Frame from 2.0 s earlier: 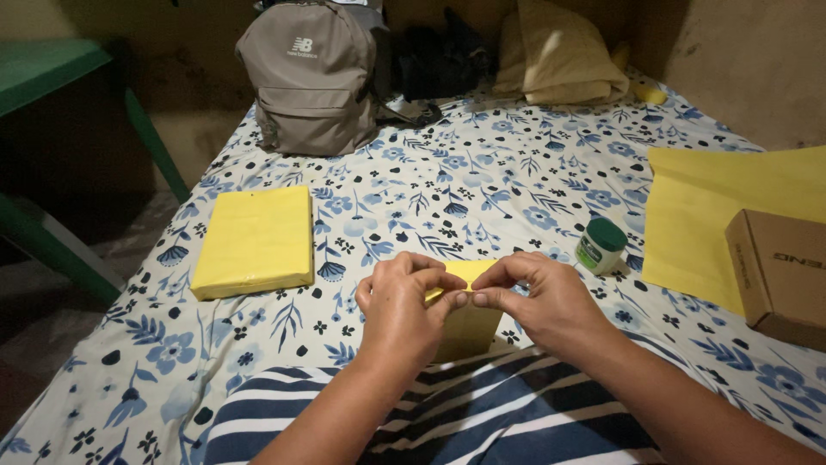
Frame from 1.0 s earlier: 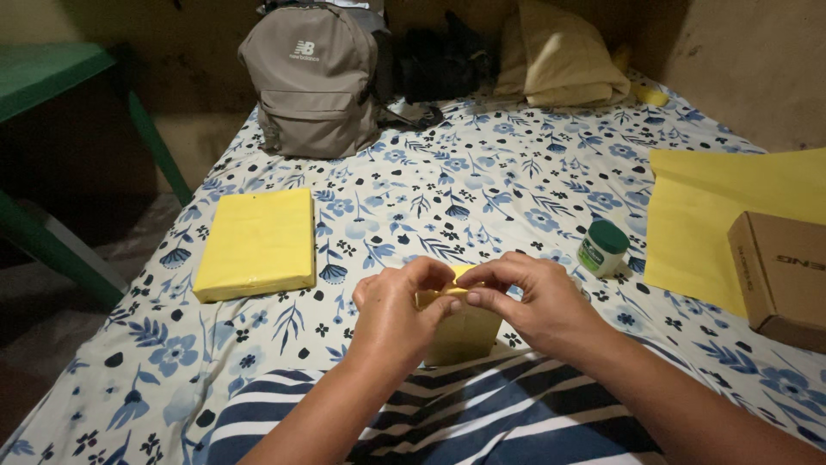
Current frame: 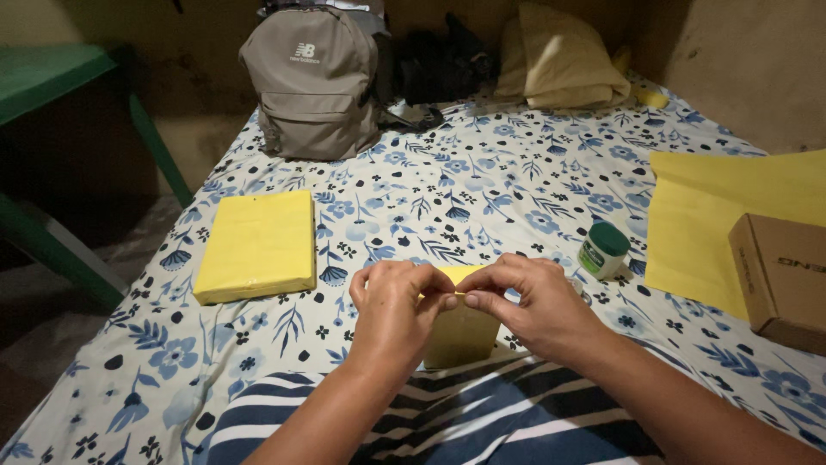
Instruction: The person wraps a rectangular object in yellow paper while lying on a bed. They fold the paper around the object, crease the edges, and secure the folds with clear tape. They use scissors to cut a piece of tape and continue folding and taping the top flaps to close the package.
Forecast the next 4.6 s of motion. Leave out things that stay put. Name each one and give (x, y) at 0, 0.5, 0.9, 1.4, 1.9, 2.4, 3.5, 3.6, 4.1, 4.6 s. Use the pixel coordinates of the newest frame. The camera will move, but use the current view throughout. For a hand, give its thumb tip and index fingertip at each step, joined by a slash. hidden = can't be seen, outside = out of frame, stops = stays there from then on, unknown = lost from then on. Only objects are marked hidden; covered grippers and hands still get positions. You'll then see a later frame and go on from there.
left hand: (453, 298)/(447, 295) (457, 300)/(447, 296) (457, 300)/(447, 298) (463, 315)/(446, 305) (458, 313)/(444, 309) stops
right hand: (467, 303)/(464, 293) (475, 307)/(476, 293) (483, 306)/(484, 298) (481, 308)/(485, 303) (481, 314)/(485, 304) (481, 306)/(482, 302) (481, 302)/(481, 295) (481, 301)/(483, 295) (469, 311)/(466, 293) (469, 310)/(469, 301)

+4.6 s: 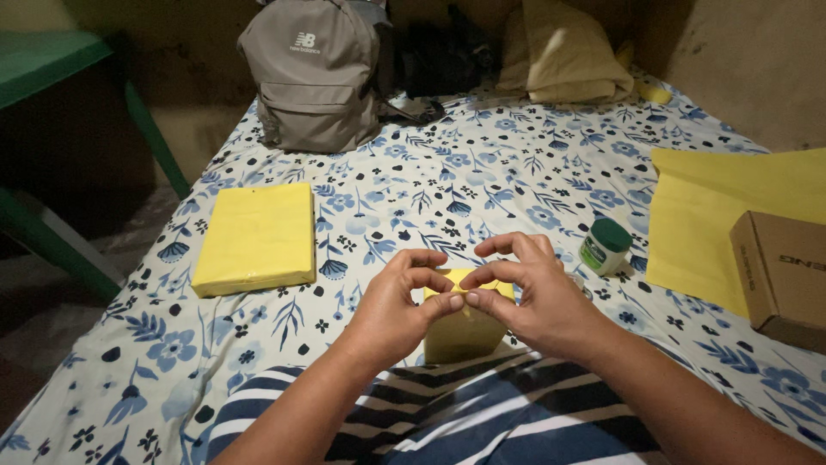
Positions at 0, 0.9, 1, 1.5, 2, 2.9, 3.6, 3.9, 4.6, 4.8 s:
tall box wrapped in yellow paper: (465, 316) (464, 316) (465, 315) (465, 317) (465, 318) (456, 297) (455, 277) (460, 279) (456, 299) (455, 299)
left hand: (462, 301)/(455, 297) (463, 299)/(447, 295) (463, 298)/(449, 294) (460, 294)/(454, 297) (462, 297)/(451, 291) (426, 246)/(421, 240) (464, 276)/(434, 252) (486, 289)/(435, 244) (449, 307)/(443, 248) (453, 300)/(441, 246)
right hand: (471, 303)/(470, 294) (466, 303)/(469, 295) (467, 303)/(468, 291) (469, 304)/(470, 287) (482, 305)/(489, 273) (485, 302)/(487, 282) (485, 297)/(487, 265) (487, 279)/(496, 226) (477, 261)/(468, 230) (474, 253)/(463, 233)

